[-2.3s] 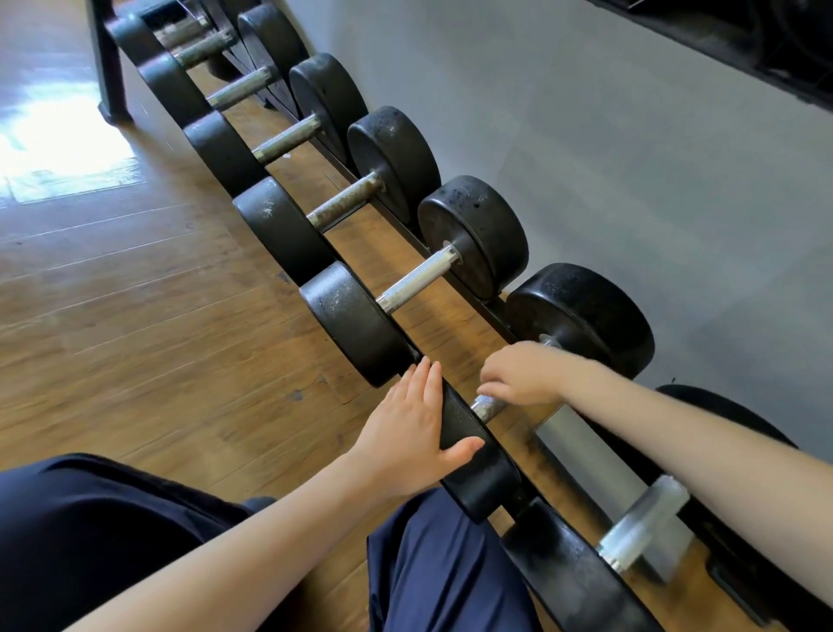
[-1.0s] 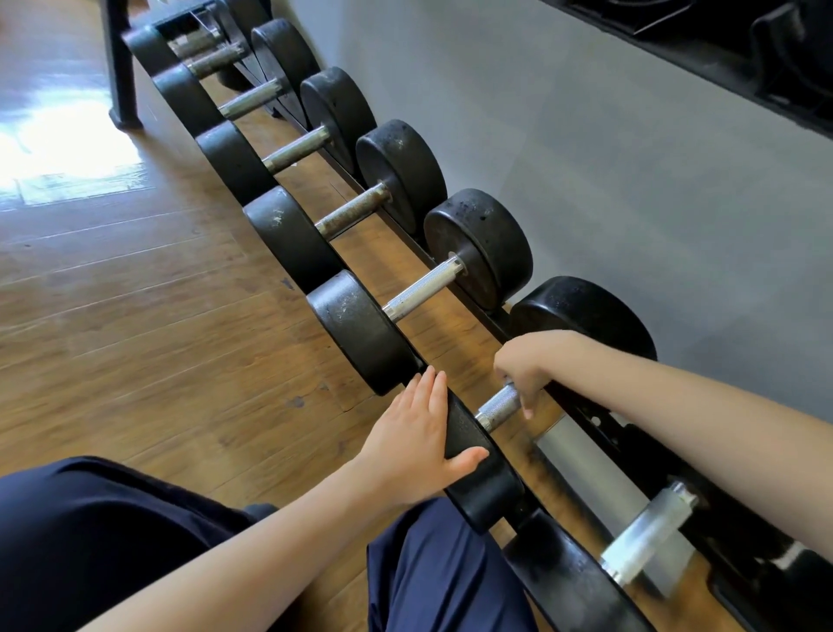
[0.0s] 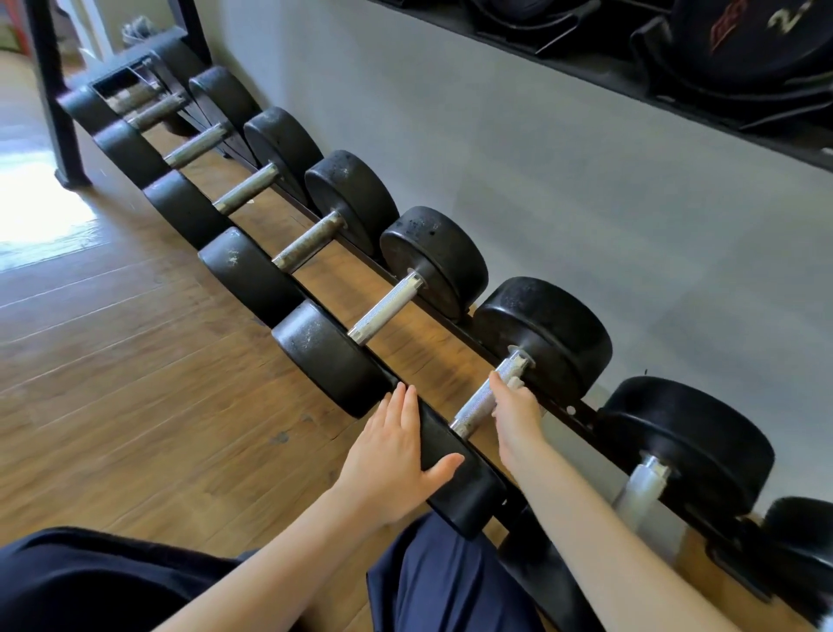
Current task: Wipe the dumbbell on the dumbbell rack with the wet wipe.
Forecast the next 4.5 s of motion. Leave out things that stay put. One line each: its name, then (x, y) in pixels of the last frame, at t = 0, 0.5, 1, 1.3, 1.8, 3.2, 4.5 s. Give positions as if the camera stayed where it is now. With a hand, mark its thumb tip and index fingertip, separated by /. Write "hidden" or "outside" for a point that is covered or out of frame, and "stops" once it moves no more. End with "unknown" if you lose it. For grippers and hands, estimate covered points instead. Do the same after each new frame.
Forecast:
white wet wipe: (513, 383) (512, 378) (512, 374) (511, 371) (504, 398) hidden hidden
right hand: (494, 373)/(498, 380) (473, 382)/(488, 392) (468, 394)/(486, 391) (487, 366)/(506, 368) (497, 380)/(496, 372) (480, 446)/(445, 412) (513, 407)/(498, 353)

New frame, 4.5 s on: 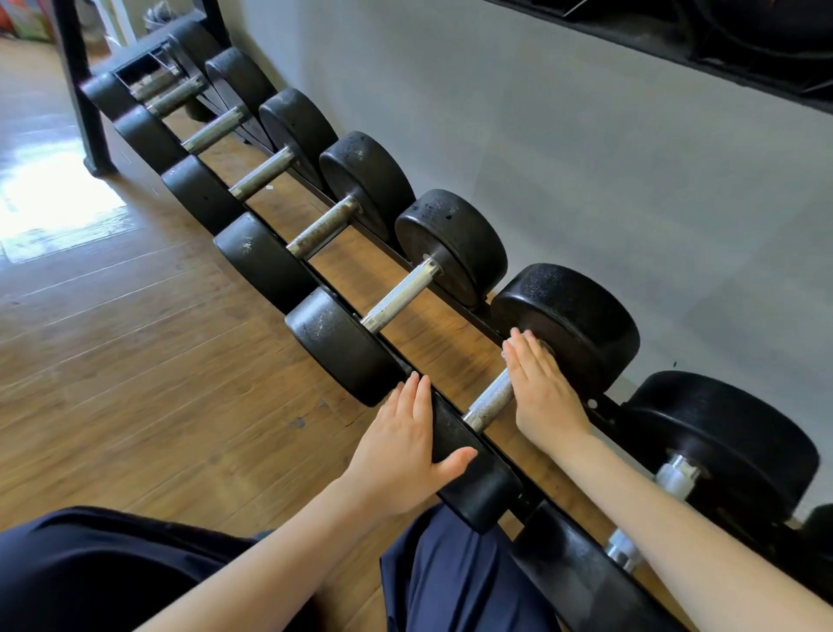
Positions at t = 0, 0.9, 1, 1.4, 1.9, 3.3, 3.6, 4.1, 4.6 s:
white wet wipe: hidden (468, 418) (486, 381) (494, 370) (504, 356) (305, 320) (319, 346) (324, 359) (306, 327)
left hand: (473, 440)/(426, 363) (473, 440)/(427, 362) (474, 441)/(426, 362) (474, 440)/(428, 362) (470, 444)/(428, 362) (329, 362)/(273, 305) (322, 364)/(273, 305) (323, 368)/(276, 298) (319, 360)/(283, 298)
right hand: (531, 399)/(516, 344) (502, 439)/(462, 401) (520, 408)/(485, 373) (524, 420)/(480, 389) (532, 408)/(498, 359) (315, 315)/(308, 311) (327, 367)/(320, 332) (327, 403)/(327, 339) (302, 355)/(312, 315)

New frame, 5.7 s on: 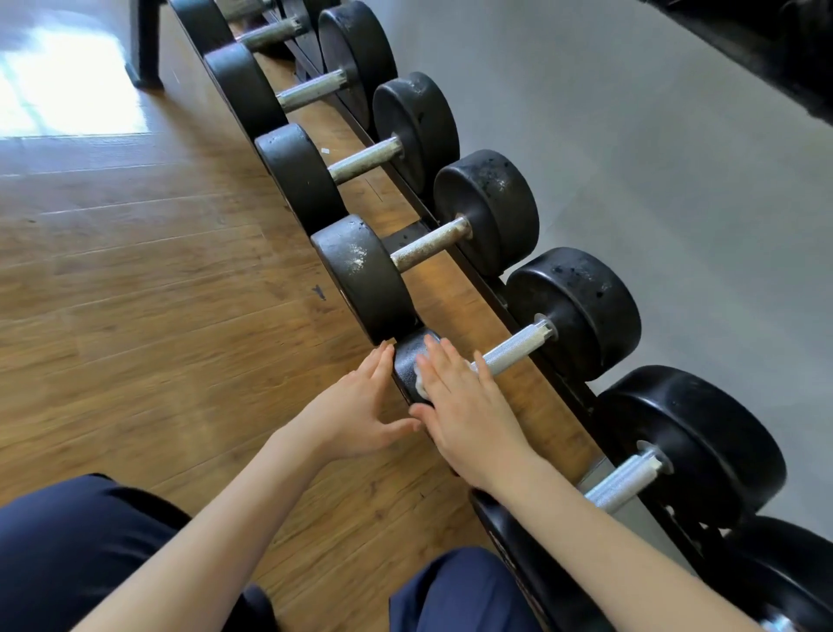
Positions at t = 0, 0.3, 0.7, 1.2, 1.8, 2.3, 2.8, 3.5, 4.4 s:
white wet wipe: (422, 383) (403, 361) (458, 431) (442, 414) (453, 429) (472, 418) (601, 281) (583, 244) (587, 283)
left hand: (427, 420)/(395, 333) (425, 436)/(396, 332) (423, 442)/(393, 332) (423, 447)/(392, 335) (419, 418)/(392, 345) (443, 412)/(420, 341) (517, 351)/(494, 288) (504, 344)/(483, 285) (505, 340)/(482, 285)
right hand: (413, 401)/(423, 362) (393, 366)/(396, 335) (449, 479)/(457, 402) (440, 458)/(445, 387) (450, 462)/(449, 399) (471, 431)/(469, 396) (584, 281)/(582, 260) (534, 263)/(545, 228) (570, 312)/(569, 279)

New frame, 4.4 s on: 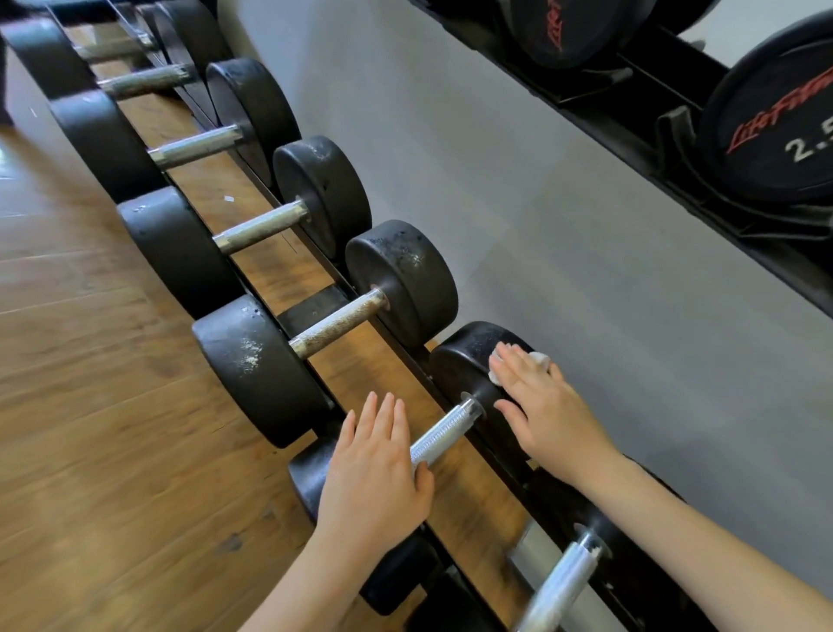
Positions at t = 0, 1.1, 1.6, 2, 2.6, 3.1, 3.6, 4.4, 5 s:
white wet wipe: (510, 366) (537, 373) (551, 410) (553, 430) (546, 427) (501, 386) (423, 428) (422, 430) (460, 402)
left hand: (430, 443)/(401, 377) (429, 441)/(405, 378) (437, 436)/(402, 379) (432, 439)/(402, 386) (418, 447)/(398, 400) (390, 470)/(348, 406) (389, 472)/(346, 403) (391, 473)/(349, 400) (397, 495)/(349, 402)
right hand: (496, 400)/(492, 359) (496, 380)/(521, 339) (501, 426)/(561, 389) (488, 435)/(562, 402) (492, 448)/(545, 397) (504, 421)/(482, 391) (422, 472)/(419, 436) (443, 485)/(422, 431) (444, 459)/(428, 405)

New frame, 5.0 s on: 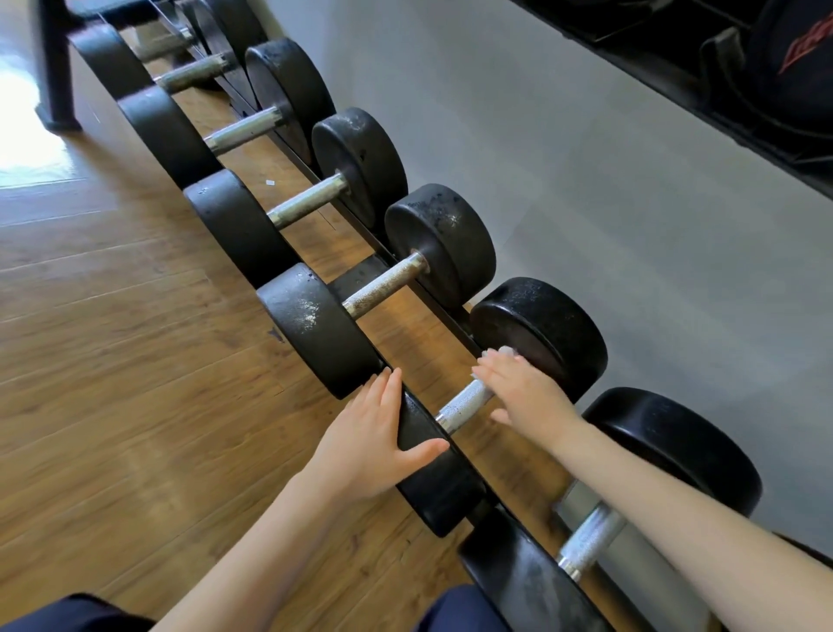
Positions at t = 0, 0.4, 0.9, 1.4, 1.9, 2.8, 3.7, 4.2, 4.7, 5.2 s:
white wet wipe: (501, 354) (486, 362) (472, 380) (459, 398) (451, 411) (449, 413) (495, 390) (470, 411) (458, 415) (456, 412)
right hand: (487, 407)/(470, 358) (478, 424)/(468, 370) (443, 388)/(470, 397) (457, 426)/(441, 386) (456, 427)/(437, 389) (457, 430)/(436, 394) (499, 380)/(496, 378) (479, 392)/(478, 394) (450, 398)/(459, 403) (453, 397)/(463, 399)

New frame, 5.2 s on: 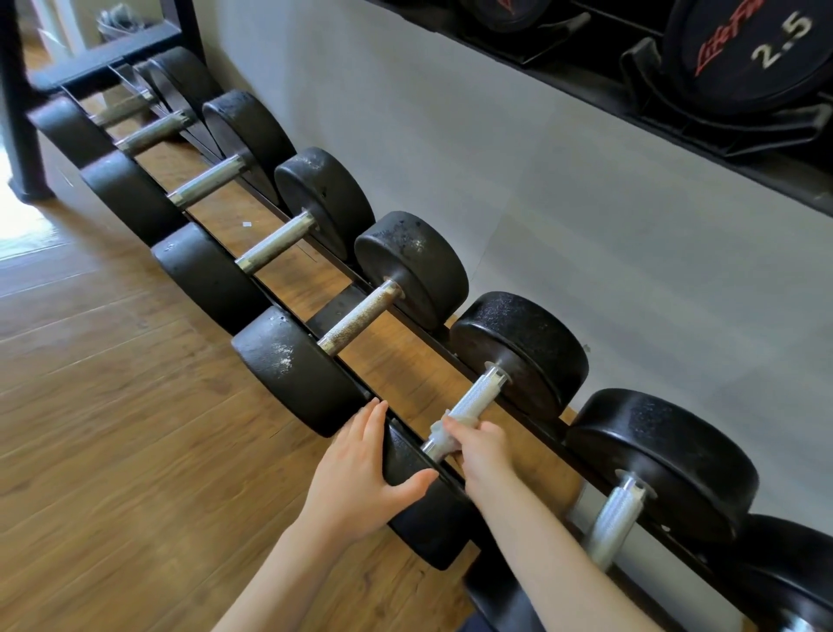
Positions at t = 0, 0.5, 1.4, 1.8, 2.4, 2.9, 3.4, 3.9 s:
white wet wipe: (446, 434) (439, 445) (439, 425) (429, 440) hidden hidden hidden (470, 387)
right hand: (441, 420)/(453, 419) (429, 435)/(436, 437) (434, 429)/(421, 416) (445, 440)/(423, 421) (445, 467)/(418, 439) (446, 454)/(402, 420) (446, 463)/(402, 427) (488, 405)/(476, 365)

